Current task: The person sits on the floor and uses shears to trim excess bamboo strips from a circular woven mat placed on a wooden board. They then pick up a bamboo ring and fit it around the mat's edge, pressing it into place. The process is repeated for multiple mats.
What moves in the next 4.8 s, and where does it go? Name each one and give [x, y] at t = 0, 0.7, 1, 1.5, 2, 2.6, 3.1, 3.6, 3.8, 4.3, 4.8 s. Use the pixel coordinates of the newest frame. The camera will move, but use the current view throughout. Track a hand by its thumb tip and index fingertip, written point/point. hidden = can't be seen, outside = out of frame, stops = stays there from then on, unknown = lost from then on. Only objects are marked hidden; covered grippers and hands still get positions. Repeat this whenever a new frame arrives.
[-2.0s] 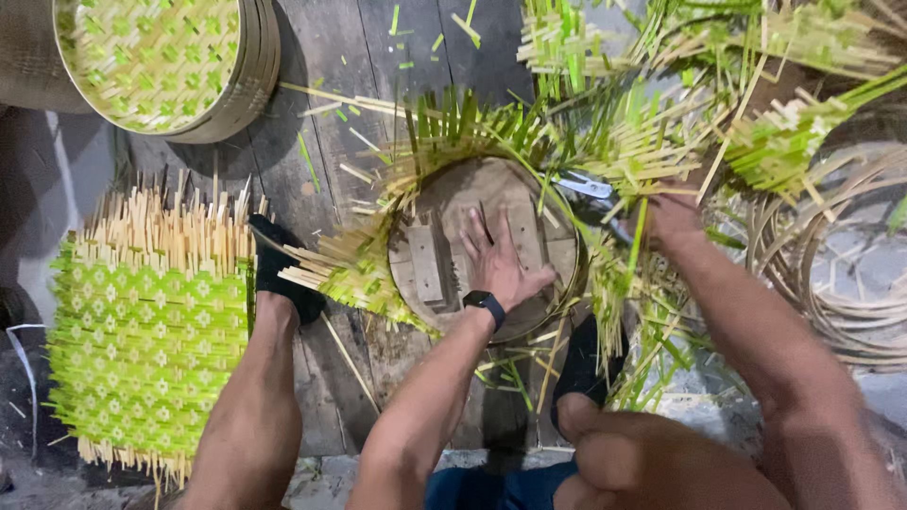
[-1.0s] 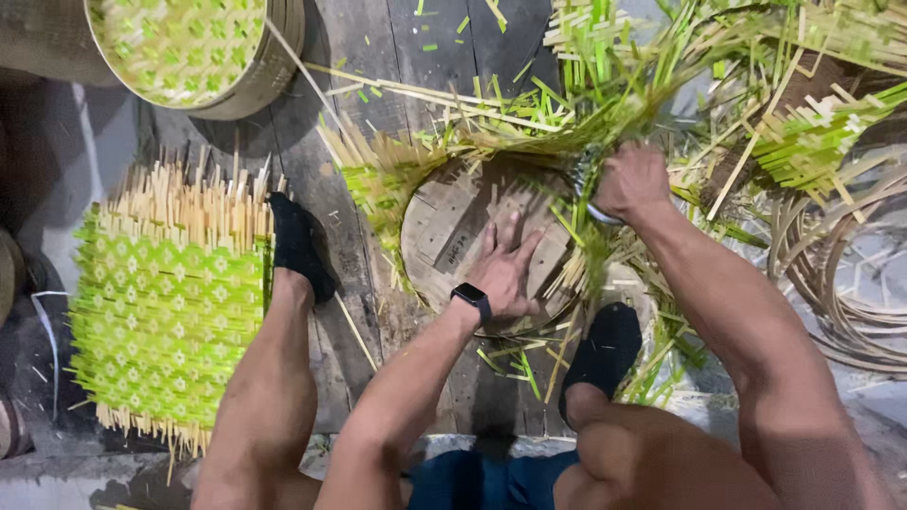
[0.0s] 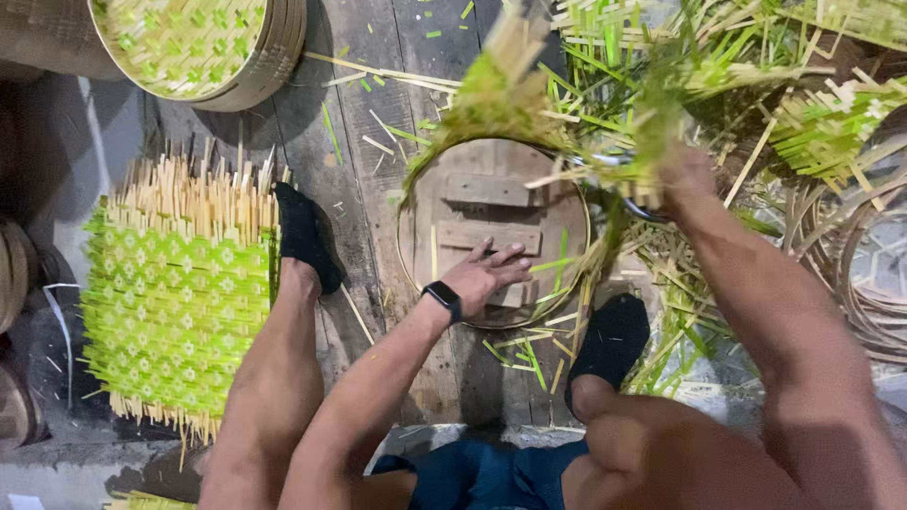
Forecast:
metal shears: [621, 177] [599, 176] [585, 168] [562, 157] [568, 157] [611, 139] [648, 92] [691, 35] [694, 70] [703, 165] [682, 188]
round woven bamboo tray: [493, 232] [501, 242] [495, 238] [494, 234] [501, 238] [497, 232] [505, 230] [505, 230] [505, 230] [522, 236] [509, 239]
ragged woven bamboo offcut: [581, 127] [607, 147] [612, 142] [634, 180] [642, 210] [630, 211] [614, 158] [597, 103] hidden hidden hidden
left hand: [494, 293]/[534, 275] [539, 195]/[459, 204] [549, 198]/[462, 199] [573, 229]/[488, 183] [575, 256]/[504, 188] [559, 286]/[523, 198] [540, 239]/[512, 191] [447, 107]/[400, 132] [512, 29]/[514, 61] [520, 134]/[514, 132] [533, 142]/[511, 124]
right hand: [630, 167]/[651, 172] [667, 169]/[664, 172] [657, 161]/[654, 160] [640, 161]/[642, 159] [636, 165]/[640, 160] [683, 140]/[690, 130] [820, 230]/[860, 222] [681, 87]/[712, 81] outside [701, 212]/[727, 196] [600, 213]/[609, 217]

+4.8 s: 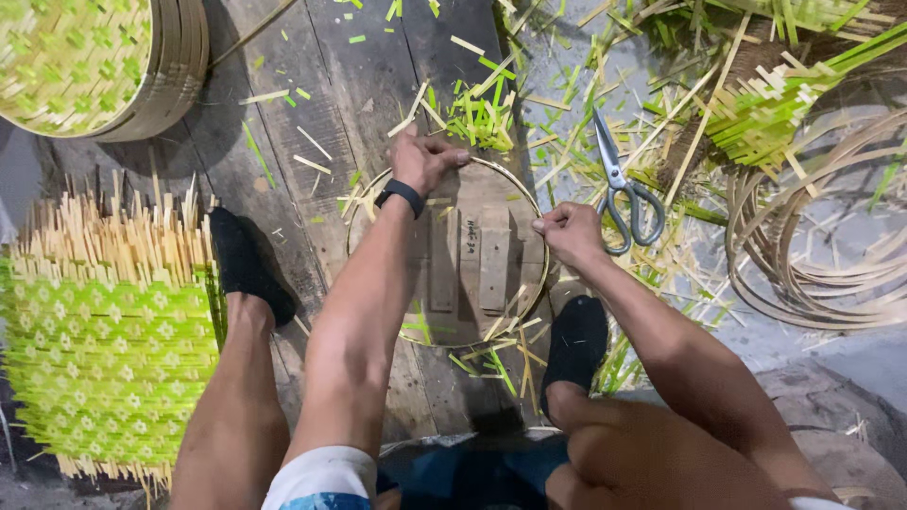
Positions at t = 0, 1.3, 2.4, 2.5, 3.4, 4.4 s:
round wooden board: [449, 252] [470, 213] [479, 218] [512, 229] [506, 256] [543, 194]
round woven bamboo tray: [449, 252] [465, 219] [350, 270] [355, 260] [399, 260] [403, 202]
left hand: [466, 154]/[443, 135] [449, 306]/[443, 311] [301, 264]/[288, 221] [277, 250]/[273, 221] [292, 211]/[278, 219] [429, 296]/[441, 269]
right hand: [537, 222]/[545, 226] [556, 249]/[562, 251] [546, 270]/[500, 259] [598, 259]/[533, 259] [556, 278]/[543, 268] [552, 301]/[561, 305]

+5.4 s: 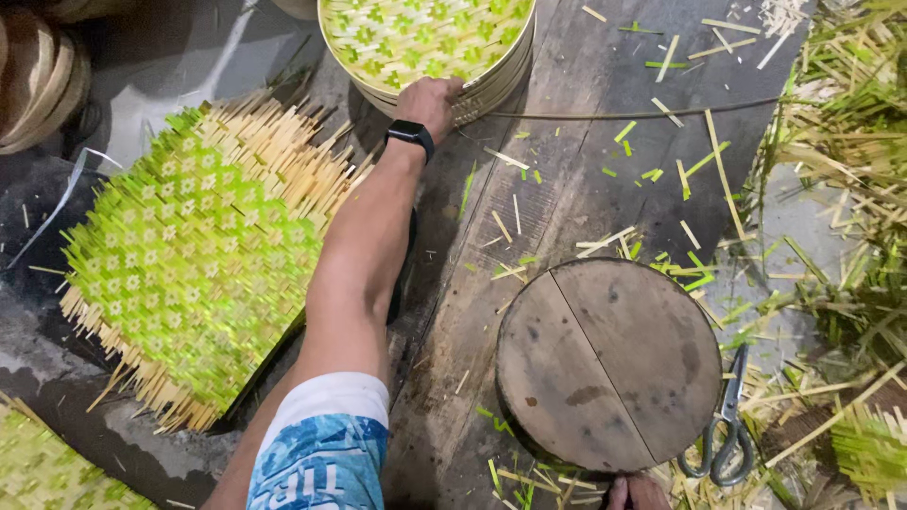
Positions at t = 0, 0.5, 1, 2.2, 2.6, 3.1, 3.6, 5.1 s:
round woven bamboo tray: [427, 17] [426, 17] [434, 17] [471, 41] stops
square green woven mat: [206, 255] [206, 255] [206, 255] [169, 298] [607, 328] [635, 332] [635, 322] [633, 336]
left hand: [444, 98]/[457, 90] [432, 102]/[447, 92] [436, 102]/[450, 88] [70, 258]/[73, 235] [529, 430]/[566, 411] [566, 360]/[542, 308] [552, 352]/[517, 298] [694, 382]/[684, 334]
right hand: [622, 469]/[626, 451] [624, 468]/[628, 449] [620, 462]/[625, 441] [651, 455]/[625, 458] [820, 473]/[757, 432] [758, 423]/[795, 424] [669, 403]/[726, 392] outside

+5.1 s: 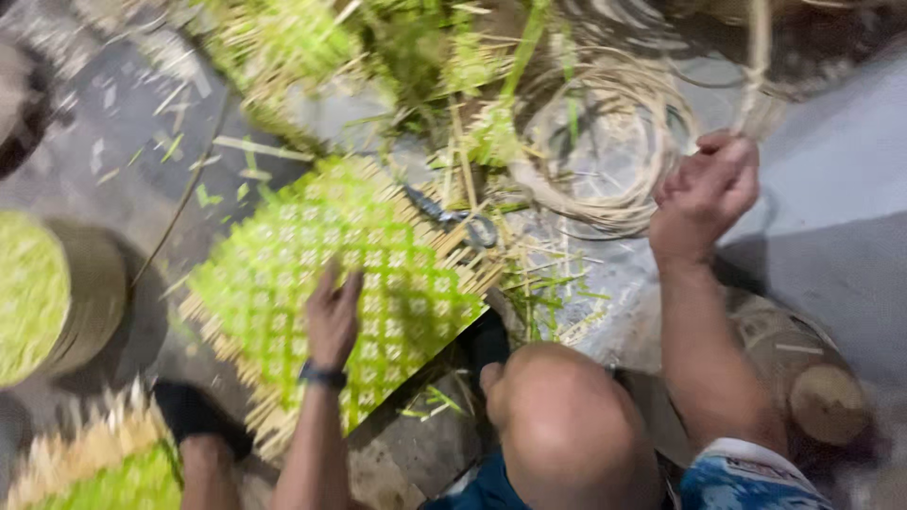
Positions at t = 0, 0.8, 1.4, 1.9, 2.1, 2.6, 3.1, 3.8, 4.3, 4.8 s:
thin bamboo ring: [751, 92] [378, 265] [367, 287] [401, 292] [394, 312] [396, 340] [371, 314] [326, 278] [202, 249] [23, 176]
left hand: [356, 278]/[335, 260] [272, 334]/[280, 306] [279, 353]/[291, 328] [240, 347]/[275, 317] [164, 281]/[289, 290] [142, 290]/[257, 326] [148, 283]/[256, 310] [112, 301]/[178, 325] outside/[52, 382] [42, 362]/[97, 364]
right hand: [716, 154]/[689, 162] [298, 261]/[297, 188] [294, 292]/[331, 222] [280, 281]/[349, 219] [260, 322]/[314, 265] [242, 327]/[275, 292] [232, 295]/[289, 225] [164, 169]/[250, 144] [170, 20]/[223, 28] [287, 198]/[272, 273]

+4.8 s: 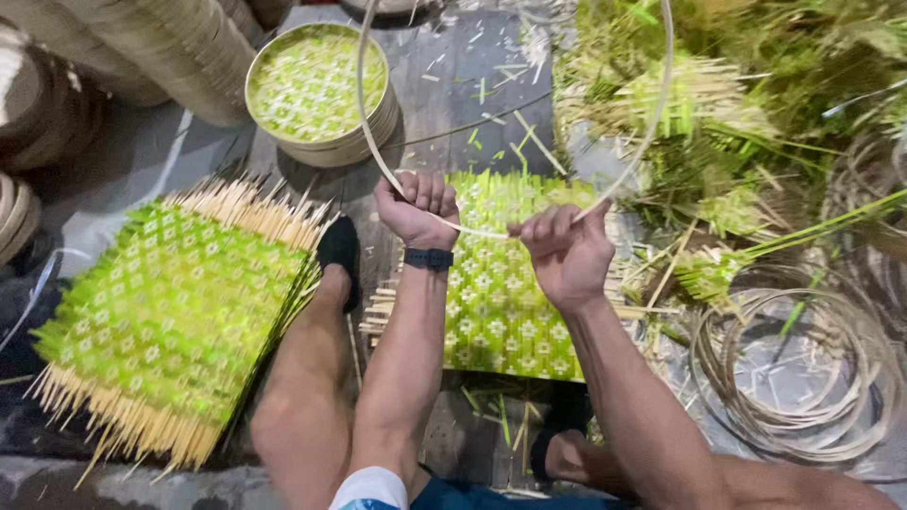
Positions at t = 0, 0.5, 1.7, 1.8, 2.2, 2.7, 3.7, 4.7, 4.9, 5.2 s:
thin bamboo ring: [514, 85] [513, 144] [543, 264] [549, 261] [542, 245] [553, 280] [556, 152] [542, 281] [545, 276] [528, 216]
left hand: [381, 169]/[405, 193] [380, 163]/[399, 196] [433, 184]/[430, 220] [432, 186]/[431, 221] [423, 187]/[429, 221] [473, 203]/[466, 241] [394, 193]/[431, 193] [449, 218]/[444, 243] [435, 214]/[430, 235] [398, 198]/[410, 217]
right hand: [607, 198]/[564, 228] [647, 227]/[604, 266] [650, 171]/[661, 210] [657, 173]/[664, 213] [670, 167]/[671, 208] [559, 201]/[593, 171] [696, 160]/[656, 197] [583, 180]/[600, 205] [606, 178]/[606, 198] [644, 173]/[615, 176]

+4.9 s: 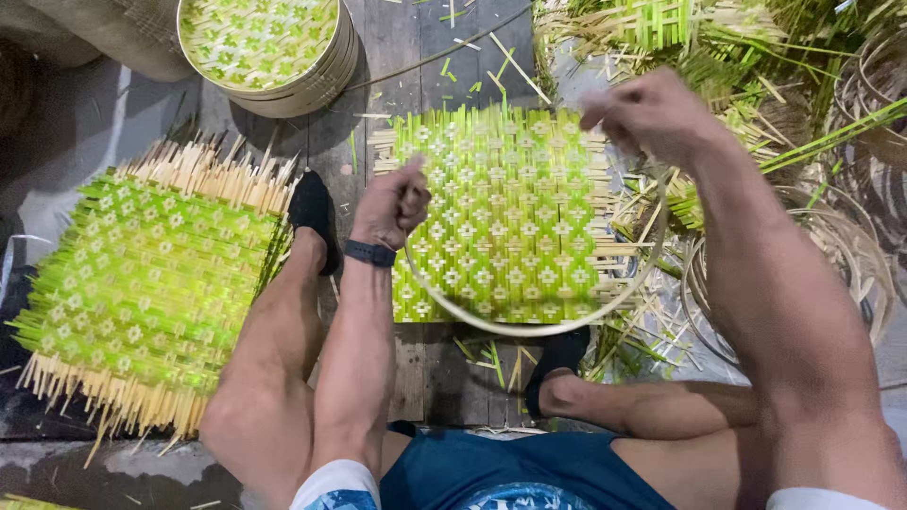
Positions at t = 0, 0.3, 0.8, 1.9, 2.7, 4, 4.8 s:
square green woven mat: [493, 217] [493, 217] [493, 217] [493, 217] [493, 217] [506, 204] [500, 199]
thin bamboo ring: [536, 220] [514, 153] [540, 200] [500, 215] [502, 220] [513, 222] [507, 229]
left hand: [410, 158]/[407, 183] [367, 142]/[383, 164] [402, 154]/[407, 176] [417, 221]/[409, 224] [424, 225]/[417, 224] unknown
right hand: [601, 101]/[602, 125] [646, 90]/[612, 98] [629, 126]/[642, 143] [577, 218]/[580, 211] [576, 224]/[583, 221] [499, 283]/[484, 247] [505, 204]/[508, 176]

